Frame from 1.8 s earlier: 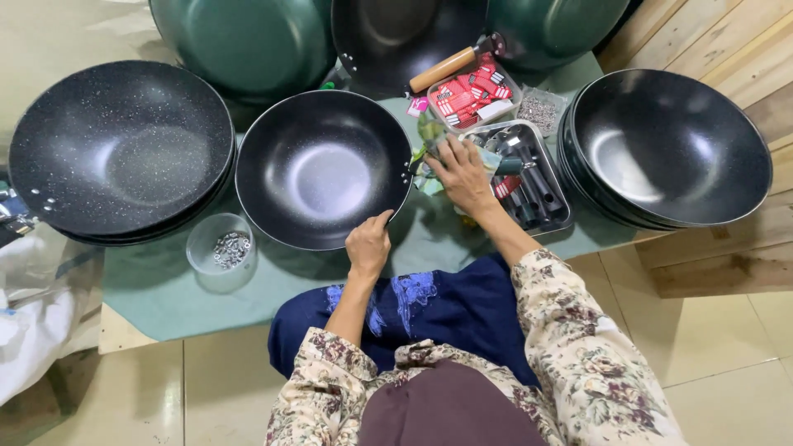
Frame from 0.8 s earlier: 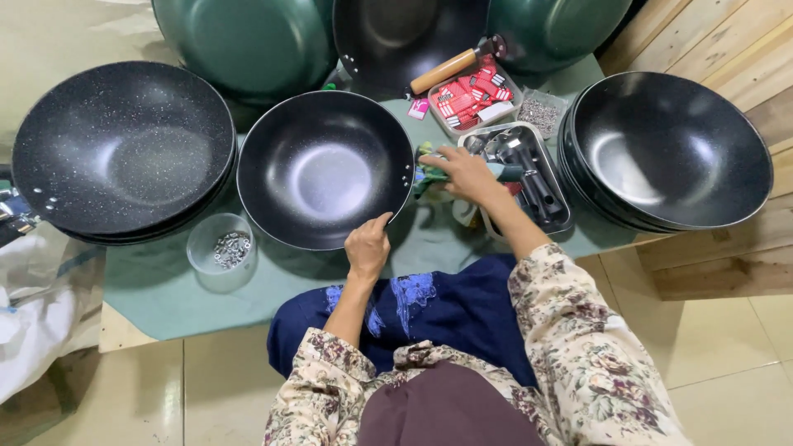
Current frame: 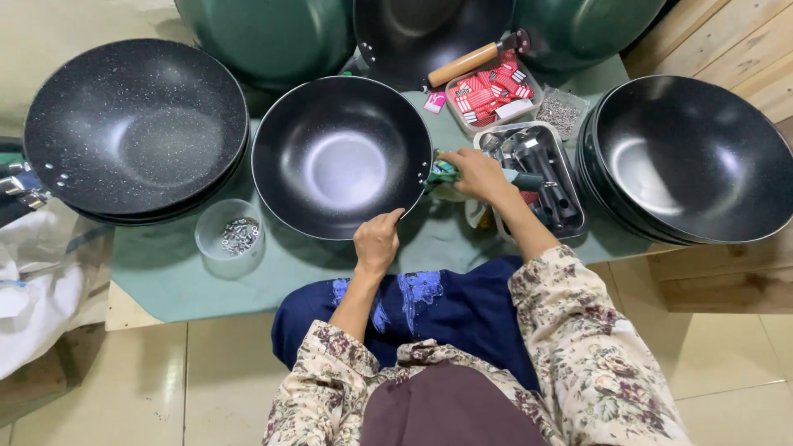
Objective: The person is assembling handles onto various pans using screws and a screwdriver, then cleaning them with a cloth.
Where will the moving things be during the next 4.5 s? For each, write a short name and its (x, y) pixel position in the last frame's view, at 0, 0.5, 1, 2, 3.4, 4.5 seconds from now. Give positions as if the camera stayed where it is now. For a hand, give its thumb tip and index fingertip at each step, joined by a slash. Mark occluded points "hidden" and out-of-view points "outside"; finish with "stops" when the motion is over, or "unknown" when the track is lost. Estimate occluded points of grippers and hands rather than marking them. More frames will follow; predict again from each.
green wok with black interior and long handle: (342, 159) (345, 156) (346, 155) (447, 136) (367, 146) (379, 142)
green patterned cleaning cloth: (449, 182) (490, 173) (461, 192) (456, 218) (469, 195) (328, 162)
left hand: (388, 222)/(402, 212) (409, 208)/(414, 194) (422, 185)/(422, 174) (450, 130)/(441, 158) (291, 154)/(297, 155) (299, 154)/(317, 161)
right hand: (456, 185)/(442, 159) (492, 181)/(471, 158) (458, 211)/(445, 200) (464, 223)/(446, 208) (485, 210)/(470, 183) (325, 192)/(321, 182)

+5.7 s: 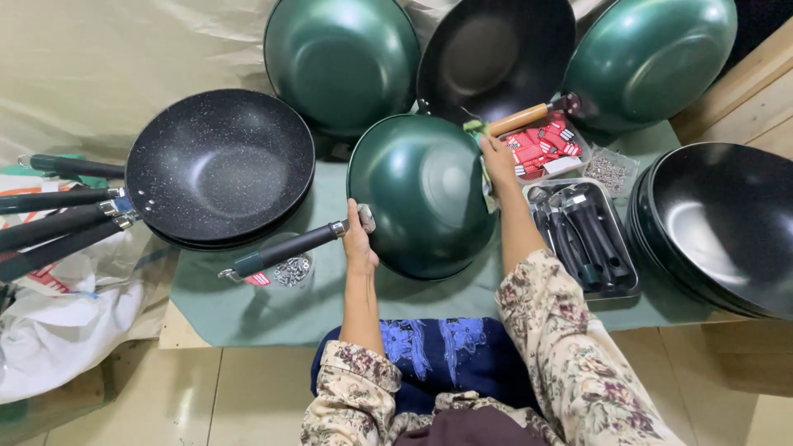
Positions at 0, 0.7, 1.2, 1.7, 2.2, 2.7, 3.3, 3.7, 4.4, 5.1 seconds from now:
green patterned cleaning cloth: (483, 159) (392, 218) (447, 175) (477, 219) (461, 126) (492, 162) (389, 157) (424, 151) (494, 199) (487, 214)
left hand: (347, 197)/(365, 210) (344, 197)/(363, 202) (346, 203)/(360, 211) (346, 204)/(359, 217) (352, 201)/(370, 220) (353, 206)/(370, 225) (356, 205)/(378, 223) stops
right hand: (479, 141)/(481, 138) (381, 241)/(378, 235) (430, 197)/(435, 183) (459, 240)/(464, 222) (443, 144)/(448, 128) (489, 162)/(490, 159) (362, 172)/(368, 169) (413, 182)/(416, 169) (479, 220)/(484, 209) (468, 242)/(472, 226)

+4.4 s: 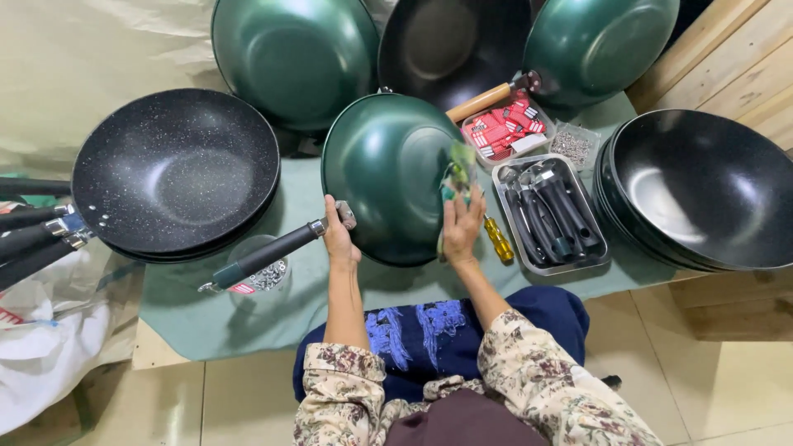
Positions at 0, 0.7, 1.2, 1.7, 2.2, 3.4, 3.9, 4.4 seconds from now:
green patterned cleaning cloth: (457, 180) (453, 195) (429, 98) (339, 151) (411, 111) (464, 151) (429, 118) (414, 175)
left hand: (321, 194)/(344, 213) (322, 197)/(344, 215) (331, 199)/(348, 217) (332, 198)/(349, 210) (330, 200)/(342, 221) (308, 197)/(317, 206) stops
right hand: (444, 201)/(449, 190) (436, 225)/(439, 208) (417, 84)/(420, 89) (312, 175)/(323, 167) (386, 79)/(394, 87) (464, 135)/(455, 140) (405, 143)/(414, 129) (402, 208)/(405, 199)

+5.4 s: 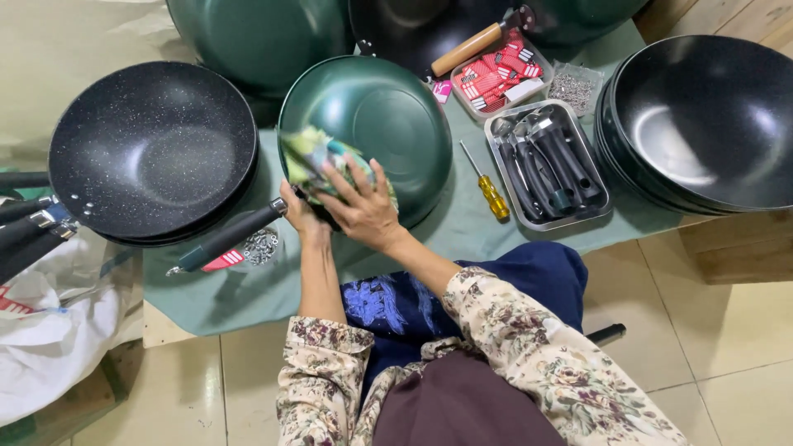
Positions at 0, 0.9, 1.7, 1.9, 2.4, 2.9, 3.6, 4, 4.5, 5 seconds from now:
green wok with black interior and long handle: (365, 142) (380, 134) (375, 139) (377, 143) (372, 142) (378, 142) (372, 144) (377, 141) (390, 139) (385, 142)
green patterned cleaning cloth: (325, 161) (445, 78) (448, 94) (382, 56) (382, 161) (443, 145) (424, 133) (301, 128) (285, 149) (383, 51)
left hand: (282, 172)/(297, 177) (288, 177)/(301, 184) (290, 176)/(310, 184) (289, 176)/(311, 184) (286, 176)/(305, 183) (291, 177)/(314, 186) (291, 181)/(313, 188) (291, 179)/(309, 187) (307, 188)/(319, 182) (303, 186)/(322, 196)
right hand: (320, 200)/(315, 190) (446, 57)/(442, 68) (434, 90)/(443, 74) (362, 72)/(362, 56) (372, 208)/(372, 191) (419, 172)/(430, 154) (401, 155)/(409, 138) (306, 171)/(300, 156) (285, 194)/(292, 179) (364, 31)/(370, 34)

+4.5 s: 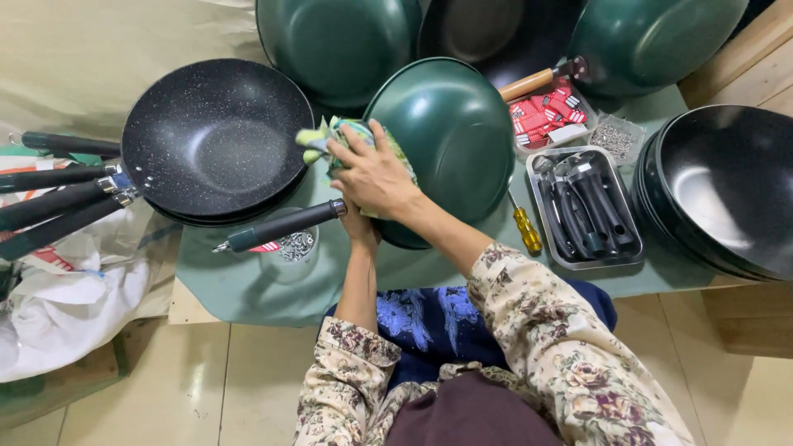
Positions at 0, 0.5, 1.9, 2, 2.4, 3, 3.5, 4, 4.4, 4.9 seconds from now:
green wok with black interior and long handle: (434, 151) (433, 153) (427, 153) (425, 153) (421, 153) (414, 153) (425, 151) (428, 148) (427, 152) (435, 154)
green patterned cleaning cloth: (342, 145) (445, 70) (380, 150) (381, 184) (447, 139) (447, 214) (491, 109) (350, 153) (382, 92) (392, 91)
left hand: (349, 186)/(360, 182) (349, 182)/(365, 194) (337, 174)/(352, 190) (335, 166)/(354, 188) (333, 178)/(352, 189) (328, 178)/(346, 189) (334, 180)/(358, 196) (334, 171)/(356, 188) (337, 180)/(361, 193) (345, 189)/(361, 203)
right hand: (335, 186)/(342, 174) (433, 49)/(435, 53) (370, 194)/(368, 178) (378, 221)/(369, 211) (427, 166)/(428, 140) (420, 238)/(427, 219) (493, 99)/(494, 86) (362, 196)/(351, 184) (367, 130)/(367, 111) (370, 92)/(381, 86)

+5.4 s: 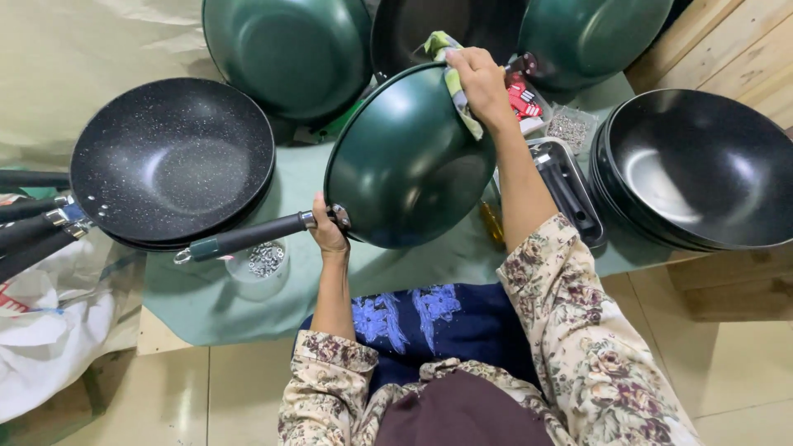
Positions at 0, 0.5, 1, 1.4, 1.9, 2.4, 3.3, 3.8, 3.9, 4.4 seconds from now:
green wok with black interior and long handle: (411, 156) (412, 173) (413, 206) (430, 223) (405, 180) (402, 177) (400, 157) stops
green patterned cleaning cloth: (452, 74) (512, 163) (515, 201) (502, 171) (488, 211) (481, 212) (477, 198) (425, 163) (371, 195) (426, 118)
left hand: (316, 196)/(331, 207) (305, 190)/(324, 195) (306, 212)/(324, 212) (347, 234)/(352, 232) (336, 191)/(324, 180) (336, 191)/(324, 182) (369, 220)/(354, 226) (369, 226)/(362, 235) stops
right hand: (453, 56)/(454, 59) (518, 124)/(502, 132) (511, 169)/(496, 167) (503, 174)/(499, 163) (478, 203)/(495, 176) (474, 210)/(492, 180) (478, 189)/(494, 170) (402, 200)/(406, 174) (372, 232)/(367, 220) (433, 153)/(427, 129)

